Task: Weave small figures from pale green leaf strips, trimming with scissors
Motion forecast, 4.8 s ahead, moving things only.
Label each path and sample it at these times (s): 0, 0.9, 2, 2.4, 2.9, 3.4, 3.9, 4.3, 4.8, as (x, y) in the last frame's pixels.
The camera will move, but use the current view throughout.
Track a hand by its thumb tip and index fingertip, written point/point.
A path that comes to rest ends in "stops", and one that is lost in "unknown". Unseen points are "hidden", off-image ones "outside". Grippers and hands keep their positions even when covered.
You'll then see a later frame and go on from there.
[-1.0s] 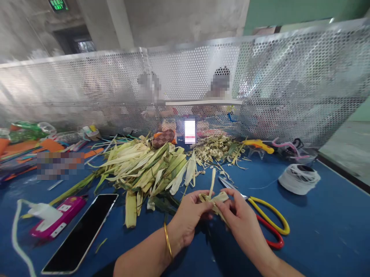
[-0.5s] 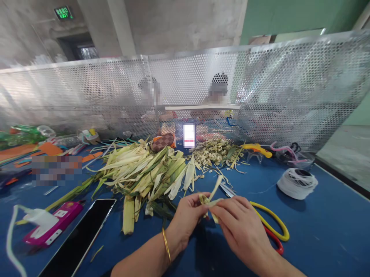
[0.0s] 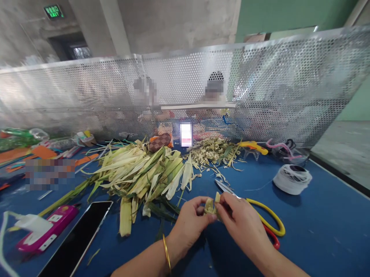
pale green woven leaf strip figure: (210, 206) (211, 204) (213, 208) (214, 210) (220, 223) (226, 226) (223, 231) (207, 206) (208, 206)
left hand: (225, 217)/(219, 209) (216, 202)/(219, 201) (214, 215)/(218, 216) (214, 217)/(220, 221) (222, 228)/(229, 231) (232, 236)/(227, 237) (238, 244)/(230, 249) (219, 209)/(214, 217) (219, 206)/(216, 217)
right hand: (218, 203)/(222, 213) (216, 201)/(216, 203) (216, 207)/(220, 214) (216, 206)/(217, 201) (218, 205)/(220, 211) (226, 188)/(224, 198) (215, 199)/(225, 215) (208, 233)/(202, 229) (211, 237)/(202, 235)

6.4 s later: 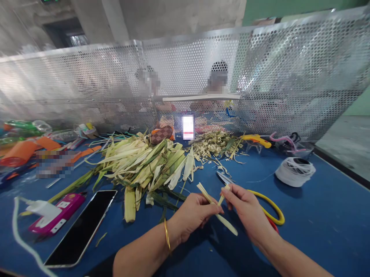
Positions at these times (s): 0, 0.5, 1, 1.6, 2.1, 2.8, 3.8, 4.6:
pale green woven leaf strip figure: (215, 209) (222, 220) (216, 195) (207, 189) (209, 193) (219, 205) (210, 195) (215, 180)
left hand: (224, 208)/(223, 215) (231, 218)/(230, 231) (222, 198)/(223, 197) (214, 191)/(211, 185) (216, 191)/(211, 194) (226, 203)/(223, 212) (218, 189)/(216, 201) (221, 215)/(218, 181)
right hand: (219, 187)/(227, 203) (215, 199)/(218, 208) (231, 189)/(228, 190) (212, 207)/(218, 222) (218, 198)/(223, 212) (217, 191)/(219, 201) (219, 196)/(222, 208) (218, 194)/(217, 201)

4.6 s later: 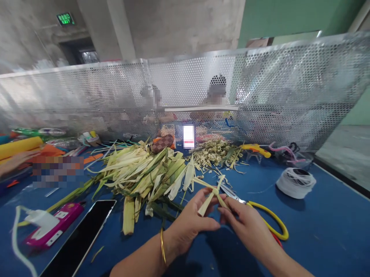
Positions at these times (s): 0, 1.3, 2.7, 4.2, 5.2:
pale green woven leaf strip figure: (216, 191) (216, 217) (222, 194) (217, 221) (212, 205)
left hand: (222, 228)/(218, 192) (224, 213)/(220, 219) (216, 209)/(214, 197) (222, 215)/(216, 235) (218, 206)/(217, 203)
right hand: (219, 206)/(218, 213) (221, 201)/(227, 212) (236, 189)/(237, 194) (224, 216)/(220, 219) (217, 233)/(207, 226)

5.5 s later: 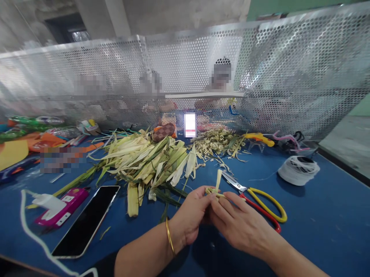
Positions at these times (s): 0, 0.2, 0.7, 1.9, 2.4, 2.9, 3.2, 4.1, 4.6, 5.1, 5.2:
left hand: (223, 196)/(220, 196) (223, 194)/(221, 195) (227, 192)/(223, 191) (218, 189)/(214, 184) (224, 195)/(219, 190) (230, 202)/(229, 195) (221, 191)/(219, 190) (228, 195)/(227, 192) (226, 193)/(223, 190) stops
right hand: (219, 217)/(208, 209) (220, 205)/(212, 206) (221, 198)/(217, 203) (227, 196)/(216, 193) (223, 196)/(217, 199) (222, 192)/(226, 203) (224, 192)/(219, 196) (221, 189)/(228, 192) (220, 192)/(220, 190) (224, 189)/(223, 193) (224, 188)/(222, 192)

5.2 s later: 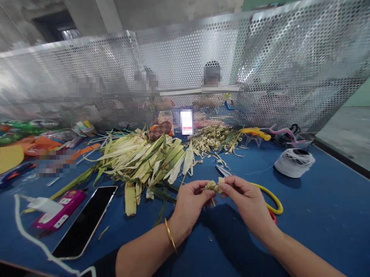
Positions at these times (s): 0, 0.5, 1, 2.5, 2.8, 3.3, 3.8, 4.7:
pale green woven leaf strip figure: (213, 187) (214, 190) (214, 190) (216, 197) (206, 186) (207, 185) (207, 186) (210, 189)
left hand: (220, 190)/(217, 184) (216, 192)/(218, 186) (215, 194)/(222, 190) (224, 195)/(221, 205) (212, 182)/(211, 192) (217, 185)/(212, 192) (216, 186)/(211, 195) (216, 181)/(213, 187)
right hand: (219, 184)/(218, 188) (217, 190)/(224, 203) (214, 190)/(220, 198) (223, 179)/(223, 185) (210, 197)/(220, 208) (218, 190)/(220, 202) (215, 208)/(203, 202) (219, 187)/(219, 192)

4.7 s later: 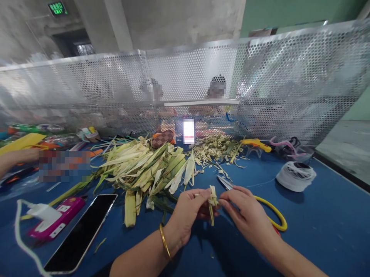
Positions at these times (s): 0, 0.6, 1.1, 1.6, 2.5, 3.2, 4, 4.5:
pale green woven leaf strip figure: (213, 201) (216, 201) (216, 210) (215, 209) (227, 225) (218, 211) (218, 205) (211, 199)
left hand: (218, 192)/(215, 198) (223, 203)/(216, 201) (228, 209)/(221, 212) (228, 213)/(220, 215) (236, 217)/(224, 232) (234, 212)/(225, 224) (221, 194)/(224, 213) (219, 194)/(219, 202)
right hand: (222, 199)/(221, 204) (222, 195)/(225, 209) (218, 201)/(222, 212) (225, 194)/(229, 206) (252, 169)/(242, 172) (222, 197)/(227, 209) (231, 190)/(231, 196) (222, 204)/(220, 207)

